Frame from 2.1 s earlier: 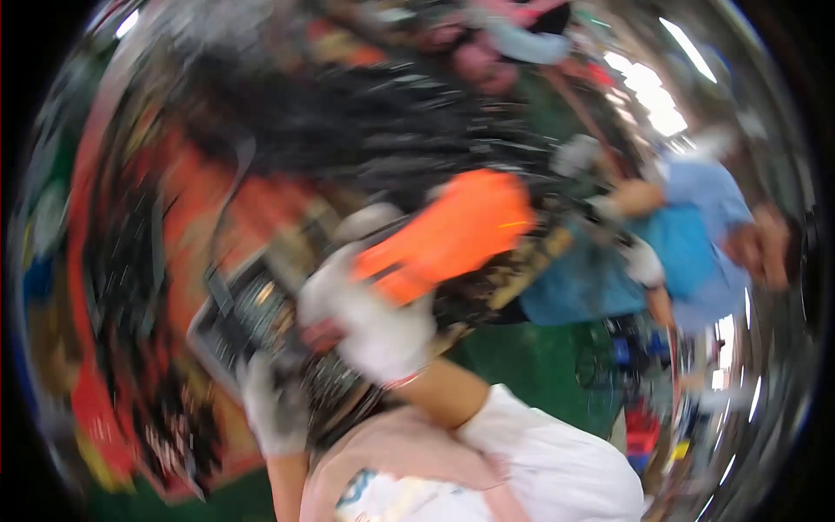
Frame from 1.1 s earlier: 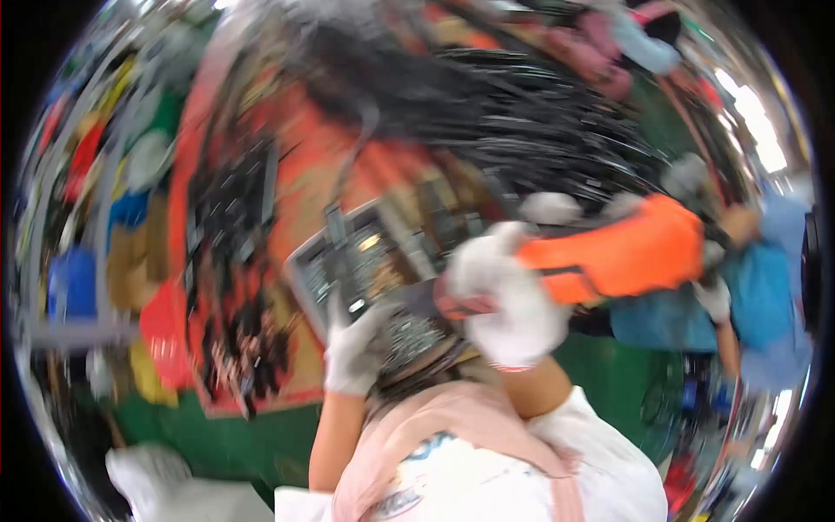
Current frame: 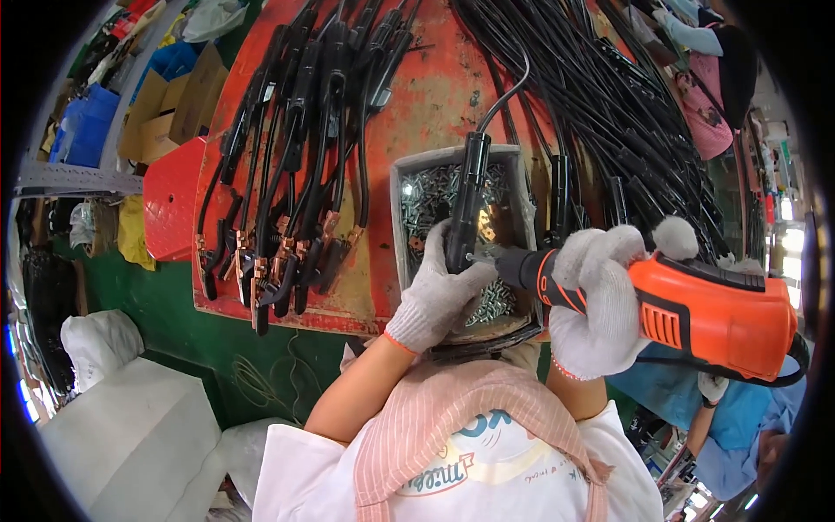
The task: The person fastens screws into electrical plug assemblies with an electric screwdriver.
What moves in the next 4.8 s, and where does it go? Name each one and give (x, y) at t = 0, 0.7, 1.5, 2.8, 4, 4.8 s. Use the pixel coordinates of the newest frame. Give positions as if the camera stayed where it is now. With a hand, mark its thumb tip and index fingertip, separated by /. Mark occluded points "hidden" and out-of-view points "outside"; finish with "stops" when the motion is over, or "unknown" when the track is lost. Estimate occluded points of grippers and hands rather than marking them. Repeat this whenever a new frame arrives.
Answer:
orange electric screwdriver: (652, 303) (655, 283) (689, 295) (497, 241) stops
black electrode holder with cable: (467, 202) (470, 201) (571, 227) hidden hidden hidden
black electrode holder with cable: (385, 81) (385, 81) (385, 81) (368, 96) (374, 176) (447, 90)
left hand: (491, 270)/(451, 229) (494, 266)/(453, 224) (545, 293)/(540, 245) (313, 206)/(355, 159) (348, 204)/(362, 193) (417, 218)/(402, 166)
right hand: (595, 266)/(697, 223) (576, 246)/(635, 205) (679, 312)/(697, 260) (469, 150)/(492, 77) (516, 169)/(508, 103) (458, 45)/(447, 46)

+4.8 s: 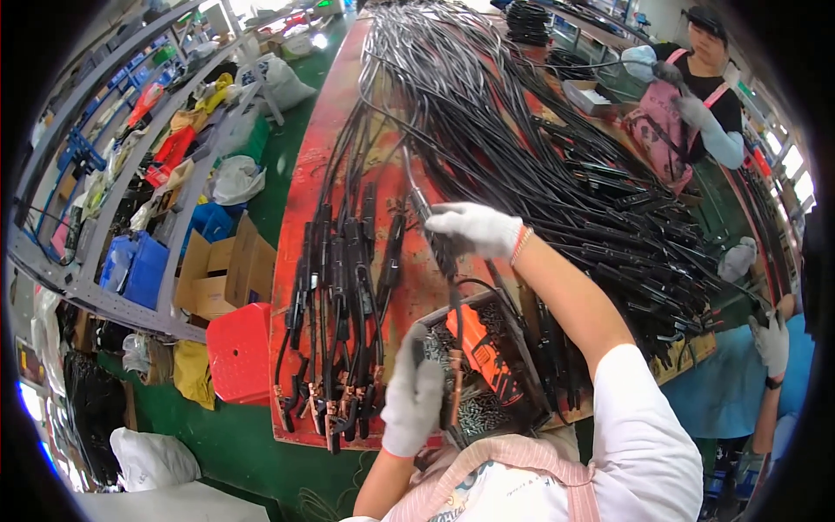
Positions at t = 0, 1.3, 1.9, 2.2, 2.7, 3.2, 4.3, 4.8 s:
orange electric screwdriver: (483, 352) (483, 352) (483, 352) (490, 330) (488, 339) (484, 338) stops
black electrode holder with cable: (441, 254) (476, 324) (453, 303) (441, 293) (422, 276) (418, 292) (418, 298) (422, 319)
left hand: (433, 361)/(418, 329) (457, 310)/(441, 276) (458, 346)/(452, 335) (438, 351)/(440, 356) (442, 352)/(442, 366) (445, 351)/(442, 368) (443, 347)/(439, 364) (445, 355)/(447, 360)
right hand: (434, 227)/(429, 224) (487, 223)/(499, 244) (424, 284)/(437, 244) (454, 354)/(461, 316) (459, 361)/(467, 323) (459, 360)/(466, 323) (462, 352)/(468, 309) (468, 356)/(484, 338)

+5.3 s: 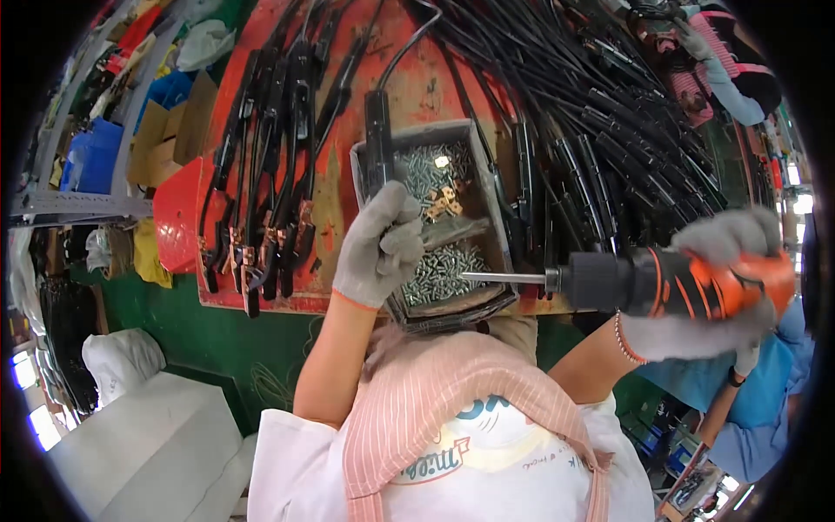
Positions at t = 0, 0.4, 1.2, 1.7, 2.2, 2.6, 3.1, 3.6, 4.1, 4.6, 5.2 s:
orange electric screwdriver: (672, 282) (665, 268) (605, 232) (615, 240) (642, 260) (614, 251) (597, 268) (592, 254) (585, 182) (588, 179) (619, 215)
black electrode holder with cable: (380, 157) (382, 158) (396, 157) (398, 155) (414, 169) (416, 178) (418, 179) (421, 178) (416, 172) stops
left hand: (385, 184)/(392, 206) (410, 201)/(402, 210) (428, 201)/(417, 197) (429, 198)/(420, 207) (394, 186)/(431, 224) (365, 185)/(424, 188) (376, 190)/(433, 199) (381, 190)/(437, 195) (443, 227)/(415, 201) (447, 225)/(417, 200) (453, 227)/(417, 202)
right hand: (760, 321)/(765, 235) (716, 257)/(723, 207) (568, 211)/(605, 179) (581, 219)/(625, 182) (660, 241)/(688, 212) (594, 229)/(683, 179) (539, 237)/(590, 210) (555, 212)/(592, 188) (537, 148)/(592, 115) (557, 146)/(599, 118) (641, 185)/(659, 146)

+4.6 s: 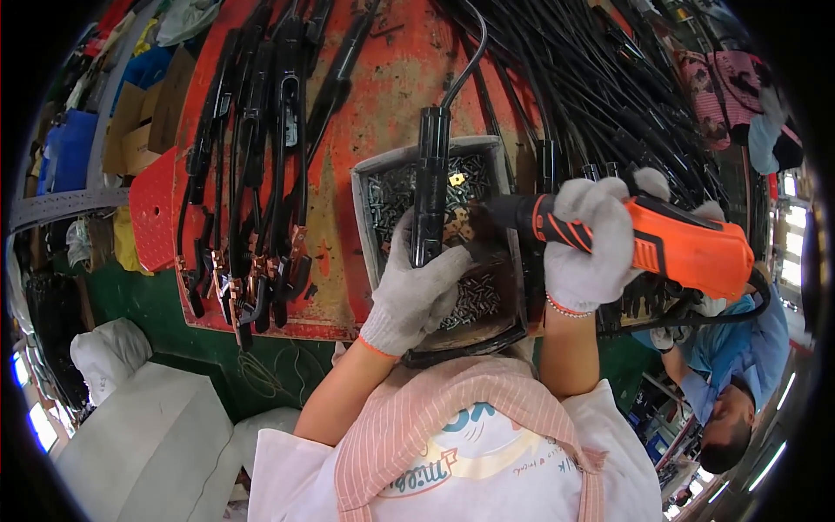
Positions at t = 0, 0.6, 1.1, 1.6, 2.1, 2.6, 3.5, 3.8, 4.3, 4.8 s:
orange electric screwdriver: (624, 235) (646, 273) (634, 284) (623, 292) (582, 201) (603, 225) (634, 317) (633, 313) (690, 365) (697, 299)
black electrode holder with cable: (431, 187) (432, 185) (431, 186) (416, 185) (417, 142) (418, 183) (446, 195) (441, 194) (509, 190) (563, 212)
left hand: (462, 257)/(424, 215) (466, 256)/(424, 216) (465, 261)/(423, 215) (443, 256)/(424, 212) (427, 244)/(411, 218) (449, 256)/(425, 208) (470, 269)/(432, 224) (466, 255)/(432, 216) (526, 276)/(501, 245) (630, 280)/(609, 208)
right hand: (605, 202)/(653, 176) (683, 275)/(707, 227) (656, 287)/(691, 238) (583, 273)/(613, 240) (535, 250)/(618, 183) (547, 236)/(592, 206) (570, 318)/(657, 272) (539, 289)/(619, 266) (713, 376)/(737, 362) (729, 352)/(746, 292)

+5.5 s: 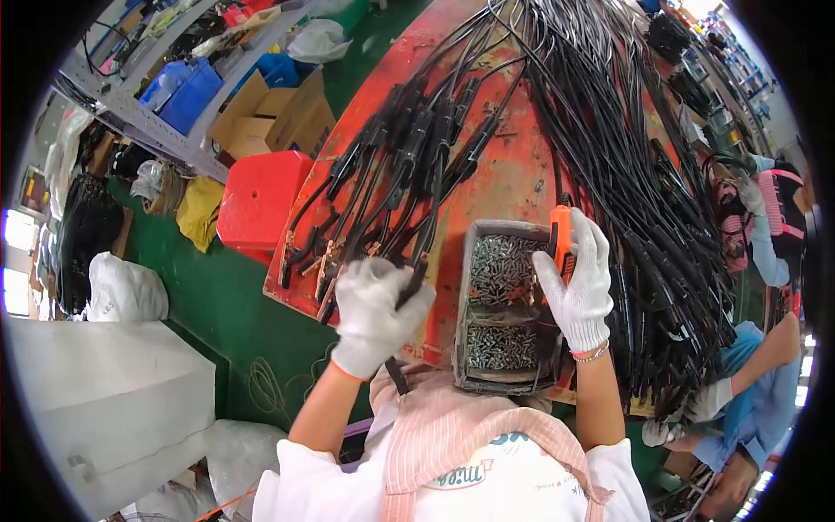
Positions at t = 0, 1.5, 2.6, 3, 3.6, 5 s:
orange electric screwdriver: (561, 248) (550, 213) (550, 213) (550, 213) (550, 213) (679, 345)
black electrode holder with cable: (459, 170) (473, 194) (458, 188) (510, 219) (510, 236) (506, 244)
left hand: (420, 291)/(407, 281) (464, 236)/(461, 202) (464, 215)/(469, 199) (504, 232)/(499, 208) (515, 208)/(506, 176) (511, 267)/(511, 282)
right hand: (545, 257)/(580, 213) (505, 152)/(498, 174) (542, 132)/(527, 143) (570, 136)/(569, 152) (556, 152)/(552, 161) (733, 329)/(716, 276)

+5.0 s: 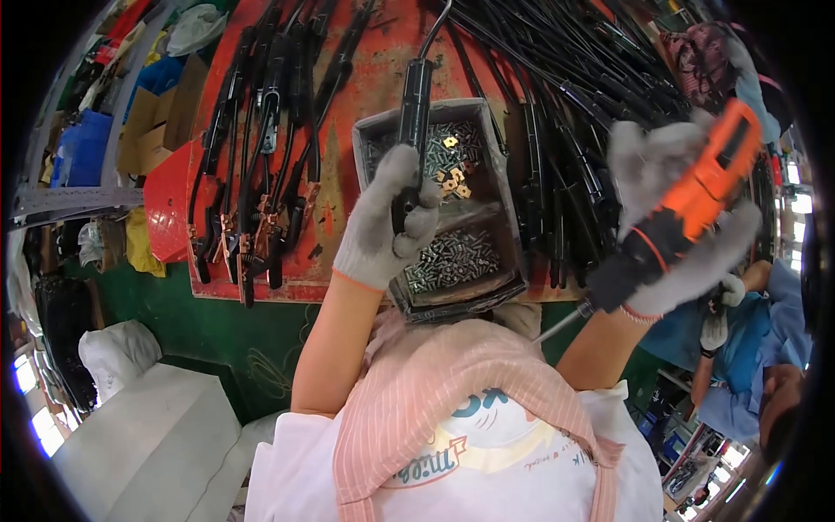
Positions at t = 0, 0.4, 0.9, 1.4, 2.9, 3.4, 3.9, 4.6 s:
orange electric screwdriver: (678, 215) (645, 248) (615, 242) (649, 236) (600, 239) (635, 176) (609, 142) (652, 176)
black electrode holder with cable: (412, 137) (422, 131) (423, 131) (423, 140) (431, 152) (423, 142) (429, 148) (430, 147)
left hand: (415, 160)/(425, 180) (456, 186)/(429, 157) (455, 186)/(426, 158) (456, 189)/(427, 169) (380, 166)/(436, 177) (445, 191)/(429, 176) (459, 202)/(426, 181) (472, 200)/(442, 177)
right hand: (753, 191)/(707, 118) (603, 223)/(694, 194) (560, 210)/(609, 194) (652, 217)/(675, 178) (562, 223)/(614, 178) (585, 136)/(642, 105) (556, 110)/(607, 84) (697, 154)/(716, 133)

